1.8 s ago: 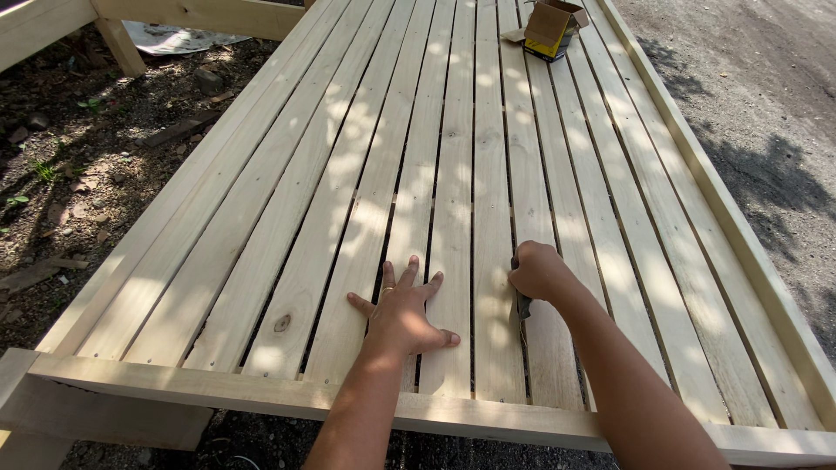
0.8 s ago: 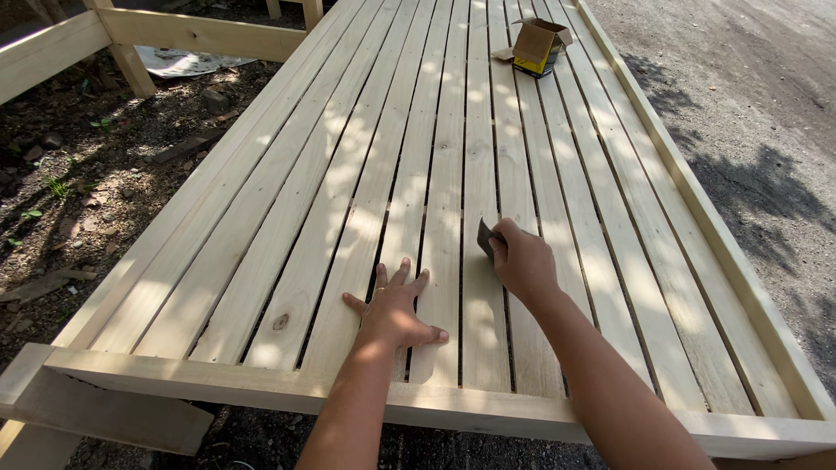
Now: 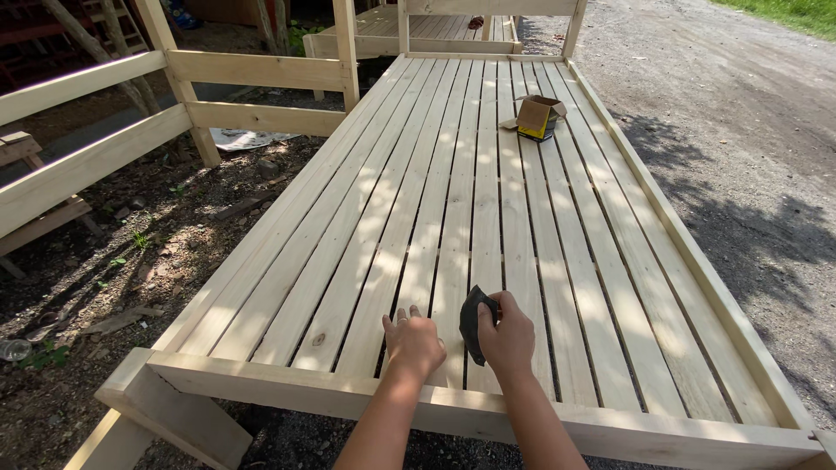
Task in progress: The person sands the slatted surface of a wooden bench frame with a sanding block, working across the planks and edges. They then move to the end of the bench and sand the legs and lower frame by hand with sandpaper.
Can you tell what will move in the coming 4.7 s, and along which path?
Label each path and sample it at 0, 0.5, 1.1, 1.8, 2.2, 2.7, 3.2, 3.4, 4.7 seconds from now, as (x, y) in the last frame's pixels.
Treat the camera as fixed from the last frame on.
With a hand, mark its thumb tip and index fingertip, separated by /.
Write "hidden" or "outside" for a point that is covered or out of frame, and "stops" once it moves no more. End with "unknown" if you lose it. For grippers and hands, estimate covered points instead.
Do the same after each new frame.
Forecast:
folded black and tan sandpaper: (475, 321) (457, 313) (193, 398) (250, 372) (192, 368) (222, 379) (203, 382) (217, 382) (184, 364)
left hand: (434, 342)/(426, 324) (437, 318)/(433, 311) (207, 369)/(193, 377) (249, 358)/(216, 357) (186, 352)/(187, 349) (208, 359)/(202, 362) (200, 367)/(219, 361) (198, 358)/(195, 357) (179, 349)/(220, 353)
right hand: (479, 300)/(487, 299) (473, 297)/(474, 299) (314, 359)/(329, 361) (323, 346)/(335, 349) (318, 341)/(330, 350) (297, 344)/(318, 350) (270, 355)/(303, 364) (266, 353)/(299, 362) (293, 348)/(315, 358)

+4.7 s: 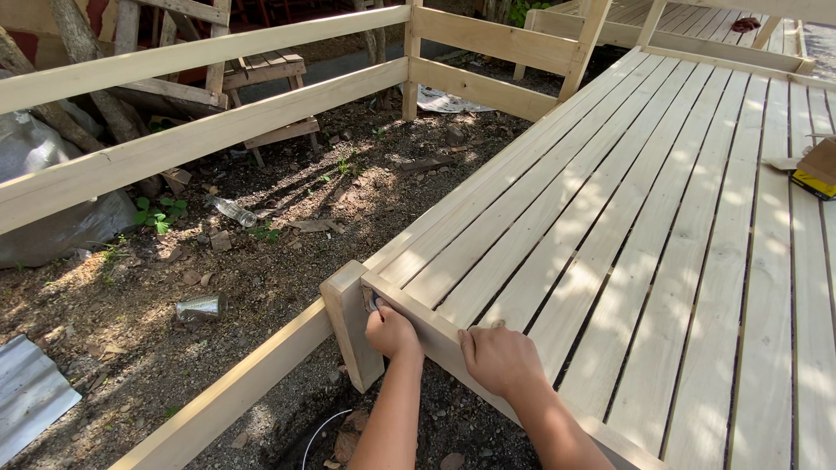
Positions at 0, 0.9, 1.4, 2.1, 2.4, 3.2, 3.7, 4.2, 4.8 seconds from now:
folded black and tan sandpaper: (374, 303) (395, 319) (418, 333) (396, 315) (417, 337) (410, 333) (399, 295) (555, 419) outside
left hand: (375, 289)/(402, 306) (397, 307)/(382, 297) (430, 327)/(407, 309) (409, 315)/(411, 309) (423, 331)/(399, 319) (422, 327)/(398, 313) (409, 291)/(402, 275) (600, 463)/(607, 427) outside
right hand: (465, 333)/(478, 350) (466, 336)/(478, 360) (464, 336)/(477, 354) (471, 328)/(475, 344) (474, 330)/(475, 347) (516, 350)/(517, 330) (519, 344)/(518, 326) (766, 464)/(747, 449) outside

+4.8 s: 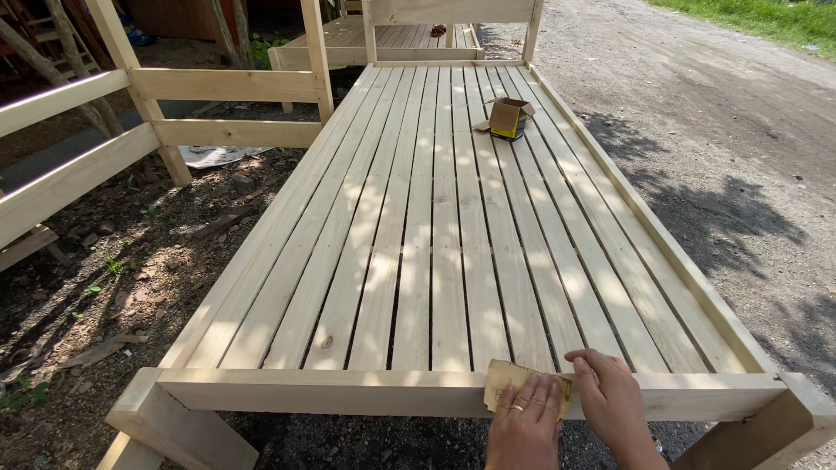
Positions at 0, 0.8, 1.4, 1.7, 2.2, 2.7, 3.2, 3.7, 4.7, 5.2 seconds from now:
folded black and tan sandpaper: (525, 388) (607, 376) (483, 393) (687, 409) (651, 401) (541, 387) (538, 387) (691, 433) (721, 394) (760, 428)
left hand: (552, 414)/(546, 378) (590, 365)/(593, 363) (400, 370)/(401, 336) (408, 374)/(415, 340) (402, 379)/(411, 338) (401, 376)/(409, 336) (401, 378)/(411, 339) (407, 374)/(414, 338) (355, 364)/(372, 331) (687, 399)/(656, 362)
right hand: (578, 355)/(569, 352) (607, 386)/(606, 343) (454, 430)/(453, 394) (624, 387)/(629, 367) (588, 379)/(589, 376) (514, 386)/(515, 400) (518, 374)/(512, 368) (619, 395)/(619, 374) (676, 404)/(663, 374) (797, 396)/(780, 373)

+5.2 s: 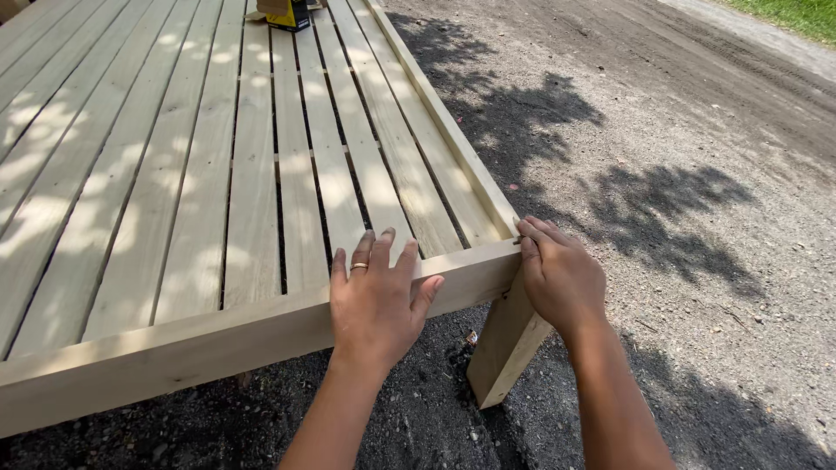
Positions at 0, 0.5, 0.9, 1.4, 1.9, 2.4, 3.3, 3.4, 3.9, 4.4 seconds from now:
folded black and tan sandpaper: (515, 289) (554, 305) (509, 398) (510, 404) (511, 410) (508, 432) (525, 279) (510, 313) (491, 348) (490, 315)
left hand: (435, 280)/(407, 248) (452, 291)/(418, 266) (503, 315)/(465, 249) (517, 361)/(483, 323) (501, 357)/(487, 331) (493, 367)/(487, 329) (537, 300)/(528, 264) (523, 326)/(508, 294) (505, 346)/(492, 318) (491, 332)/(486, 307)
right hand: (535, 249)/(526, 231) (567, 313)/(543, 309) (513, 374)/(494, 378) (513, 383)/(492, 380) (515, 387)/(495, 381) (509, 388)/(496, 386) (597, 247)/(554, 227) (593, 252)/(546, 227) (559, 298)/(541, 280) (539, 312)/(527, 294)

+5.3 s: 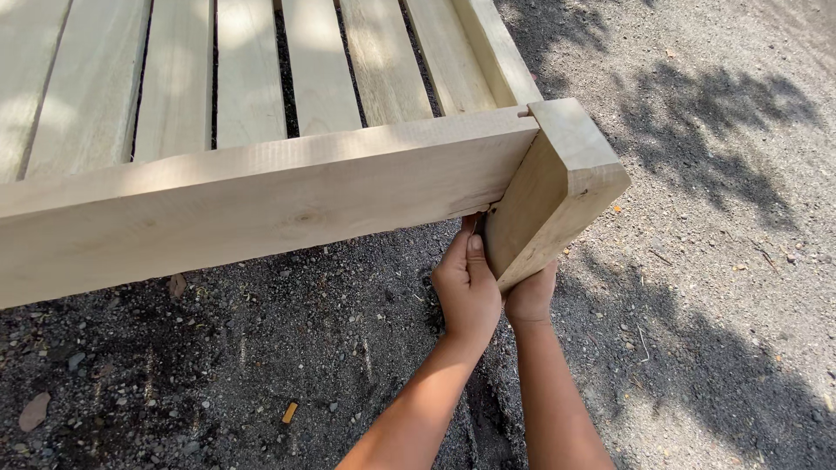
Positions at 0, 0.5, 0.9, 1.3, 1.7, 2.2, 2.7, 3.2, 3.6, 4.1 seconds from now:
folded black and tan sandpaper: (479, 227) (478, 278) (491, 234) (481, 237) (458, 261) (490, 258) (502, 250) (500, 233) (457, 259) (465, 256)
left hand: (479, 246)/(482, 214) (478, 302)/(473, 270) (490, 271)/(490, 243) (482, 275)/(482, 247) (465, 284)/(465, 264) (494, 287)/(491, 257) (508, 289)/(501, 257) (495, 270)/(492, 239) (462, 277)/(459, 258) (468, 287)/(466, 263)
right hand: (543, 236)/(525, 213) (537, 236)/(530, 215) (548, 239)/(535, 216) (551, 245)/(537, 222) (558, 253)/(545, 228) (552, 248)/(542, 221) (526, 236)/(522, 222) (545, 238)/(537, 213) (554, 249)/(542, 226) (554, 252)/(539, 228)

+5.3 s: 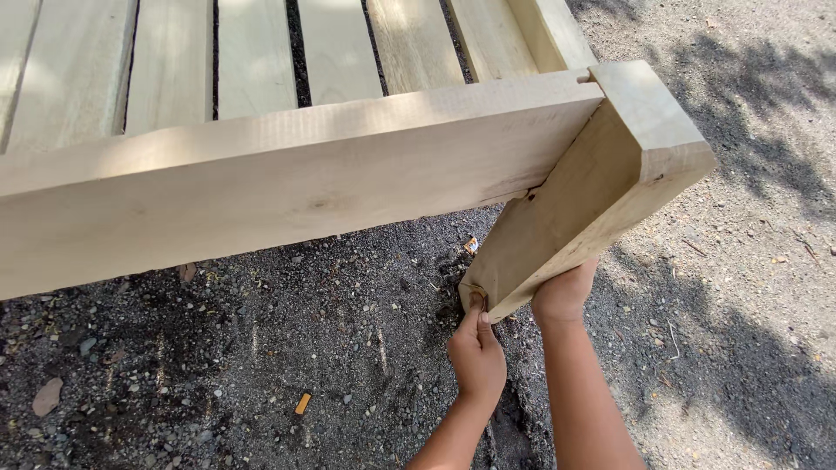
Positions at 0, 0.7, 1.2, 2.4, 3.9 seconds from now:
folded black and tan sandpaper: (477, 298) (510, 267) (519, 252) (469, 279) (597, 212)
left hand: (487, 304)/(482, 281) (517, 306)/(511, 275) (528, 298)/(523, 263) (471, 281)/(473, 264) (515, 176)/(534, 128)
right hand: (590, 240)/(573, 213) (571, 237)/(559, 216) (564, 240)/(553, 222) (586, 239)/(569, 211) (541, 234)/(588, 199)

